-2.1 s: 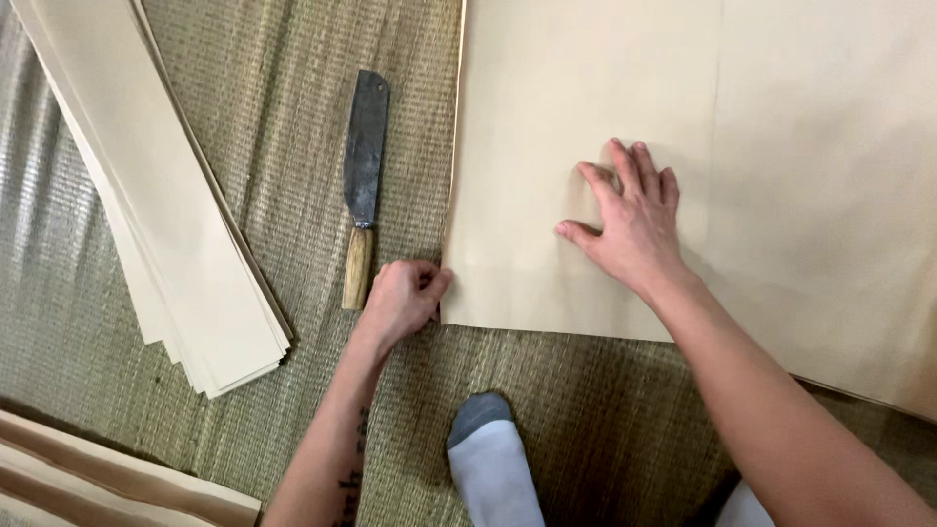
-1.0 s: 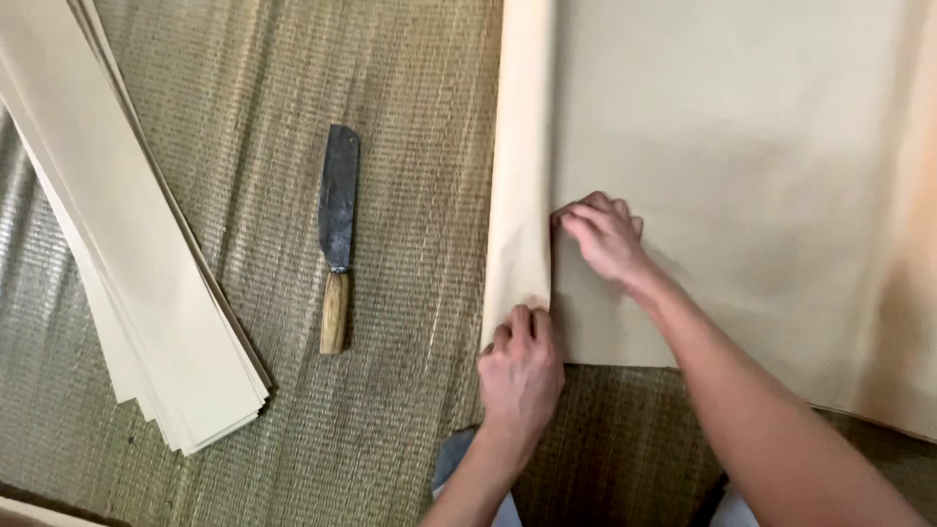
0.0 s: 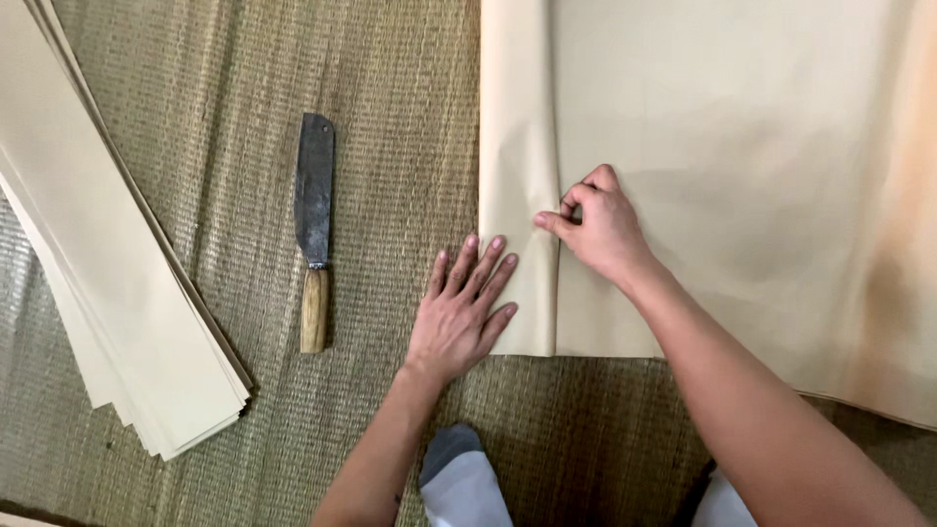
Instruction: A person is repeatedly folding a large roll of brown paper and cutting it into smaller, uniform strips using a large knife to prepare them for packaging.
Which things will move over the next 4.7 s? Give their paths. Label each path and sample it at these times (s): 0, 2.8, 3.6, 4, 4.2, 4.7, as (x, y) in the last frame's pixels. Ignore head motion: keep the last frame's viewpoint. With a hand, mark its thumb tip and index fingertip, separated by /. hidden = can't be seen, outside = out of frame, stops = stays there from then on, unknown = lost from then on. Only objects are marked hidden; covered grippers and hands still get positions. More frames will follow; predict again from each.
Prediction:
large knife with wooden handle: (313, 231) (313, 231) (313, 231) (333, 250) (393, 355) (435, 403)
narrow brown paper strip: (518, 176) (505, 216) (481, 91) stops
wide brown paper strip: (597, 168) (565, 91) stops
left hand: (517, 310)/(517, 255) (500, 426)/(517, 393) (442, 353)/(425, 313) (349, 301)/(321, 291) (383, 416)/(358, 392) (423, 459)/(400, 437)
right hand: (542, 220)/(570, 218) (503, 370)/(482, 327) (460, 204)/(450, 159) (465, 192)/(454, 152) (464, 187)/(455, 144) (462, 190)/(449, 142)

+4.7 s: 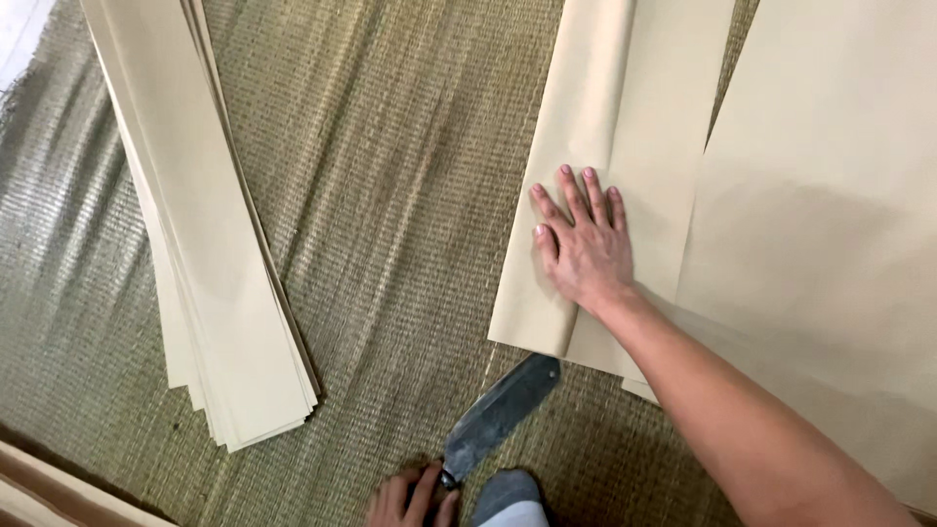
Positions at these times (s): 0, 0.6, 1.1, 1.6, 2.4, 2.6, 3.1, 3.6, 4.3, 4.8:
large knife with wooden handle: (477, 439) (480, 445) (500, 378) (502, 366) (479, 362) (477, 326) (501, 168) (493, 176) (505, 153) (511, 130)
left hand: (457, 495)/(436, 468) (462, 508)/(445, 481) (505, 419)/(481, 399) (511, 398)/(487, 381) (475, 409)/(454, 390) (476, 371)/(455, 352) (490, 209)/(471, 194) (542, 269)/(538, 235) (499, 205)/(475, 185) (507, 194)/(483, 177)
right hand: (541, 230)/(536, 183) (541, 230)/(535, 184) (543, 228)/(536, 183) (544, 227)/(538, 180) (541, 227)/(559, 170) (539, 227)/(561, 168) (536, 241)/(562, 181) (566, 110)/(569, 59) (574, 14)/outside (576, 13)/outside

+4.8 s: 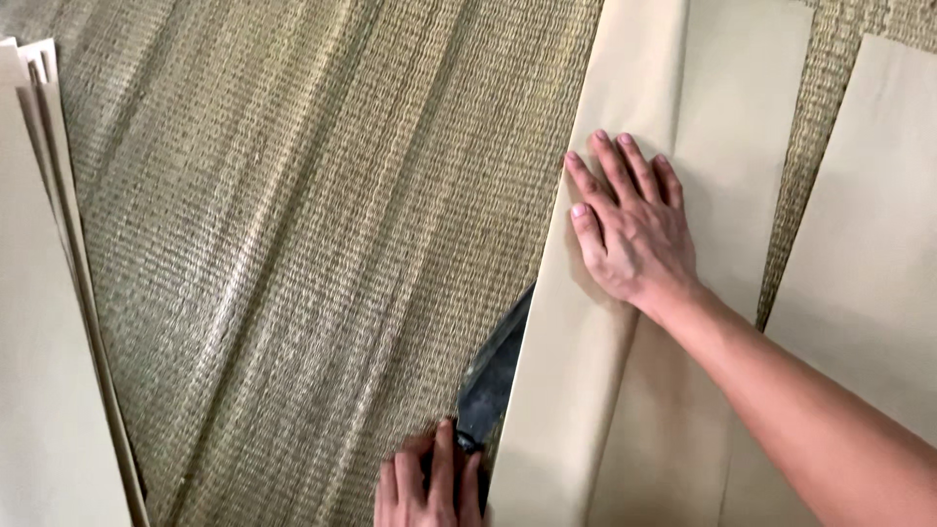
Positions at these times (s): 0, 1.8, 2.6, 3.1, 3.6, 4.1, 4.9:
large knife with wooden handle: (486, 395) (366, 481) outside stops
narrow brown paper strip: (586, 329) (586, 329) (518, 320) (103, 521) (62, 512) outside outside
wide brown paper strip: (678, 366) (678, 366) (678, 366) (678, 366) (678, 366) (572, 389) (554, 382)
left hand: (478, 456)/(447, 425) outside outside/(458, 472) outside outside outside outside
right hand: (579, 211)/(571, 151) (576, 174)/(594, 160) outside/(561, 517) outside outside outside outside

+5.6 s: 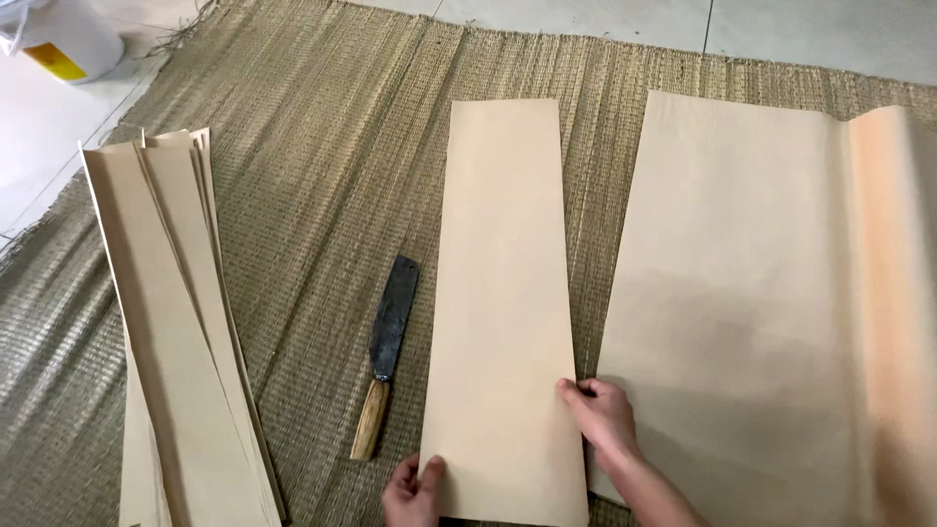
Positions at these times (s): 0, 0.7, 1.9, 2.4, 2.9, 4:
wide brown paper strip: (505, 300) (500, 299) (510, 303) (519, 291) (524, 301) (534, 316)
left hand: (434, 465)/(427, 458) (434, 464)/(430, 467) (496, 478)/(497, 451) (526, 485)/(525, 459) (495, 461)/(497, 413) (534, 467)/(527, 415)
right hand: (563, 385)/(565, 402) (561, 388)/(565, 411) (537, 389)/(538, 399) (532, 387)/(543, 385) (538, 390)/(545, 392) (568, 394)/(572, 391)

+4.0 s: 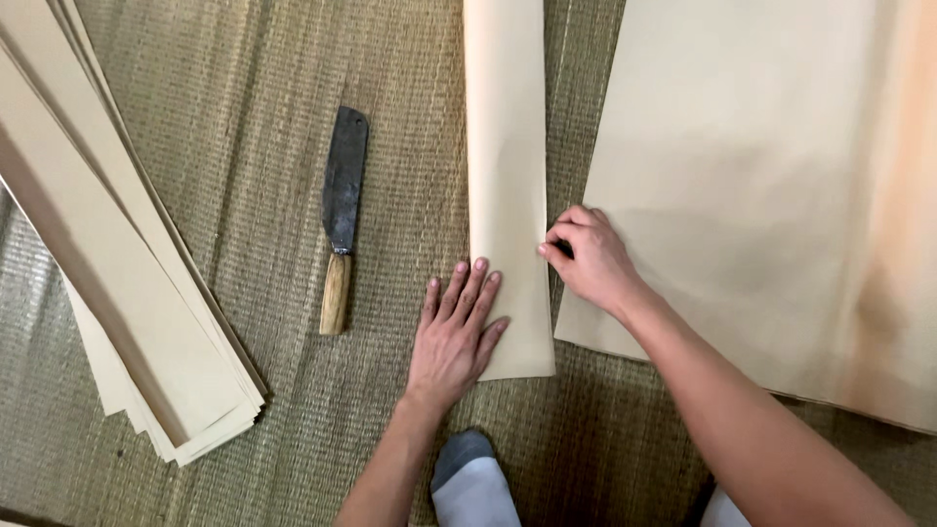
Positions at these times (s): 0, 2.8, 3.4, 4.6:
large knife with wooden handle: (341, 220) (341, 220) (341, 220) (327, 289)
wide brown paper strip: (507, 168) (567, 259) (473, 135) (473, 135)
right hand: (545, 250)/(550, 246) (480, 31)/outside (497, 435)/(477, 388) (451, 187)/(448, 170)

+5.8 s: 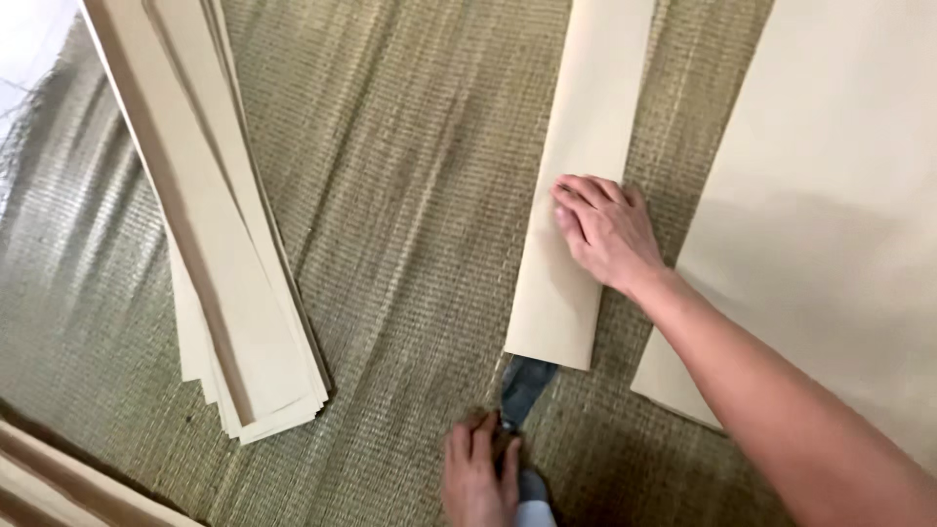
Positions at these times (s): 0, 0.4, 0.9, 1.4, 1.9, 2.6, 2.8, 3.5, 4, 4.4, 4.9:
large knife with wooden handle: (521, 389) (515, 378) (508, 385) (495, 389) (501, 269) (505, 225) (505, 225) (527, 195) (529, 126) (553, 9) outside
left hand: (518, 443)/(496, 418) (521, 426)/(499, 410) (508, 439)/(487, 420) (492, 445)/(468, 425) (494, 315)/(475, 294) (555, 307)/(555, 287) (546, 293)/(546, 288) (524, 234)/(500, 220) (524, 165)/(502, 150) (546, 52)/(524, 41) outside
right hand: (562, 210)/(554, 188) (545, 230)/(556, 180) (545, 233)/(558, 180) (540, 233)/(558, 180) (538, 232)/(566, 172) (576, 97)/(587, 63) (583, 35)/outside (574, 20)/outside (575, 17)/outside (576, 27)/outside (570, 40)/outside

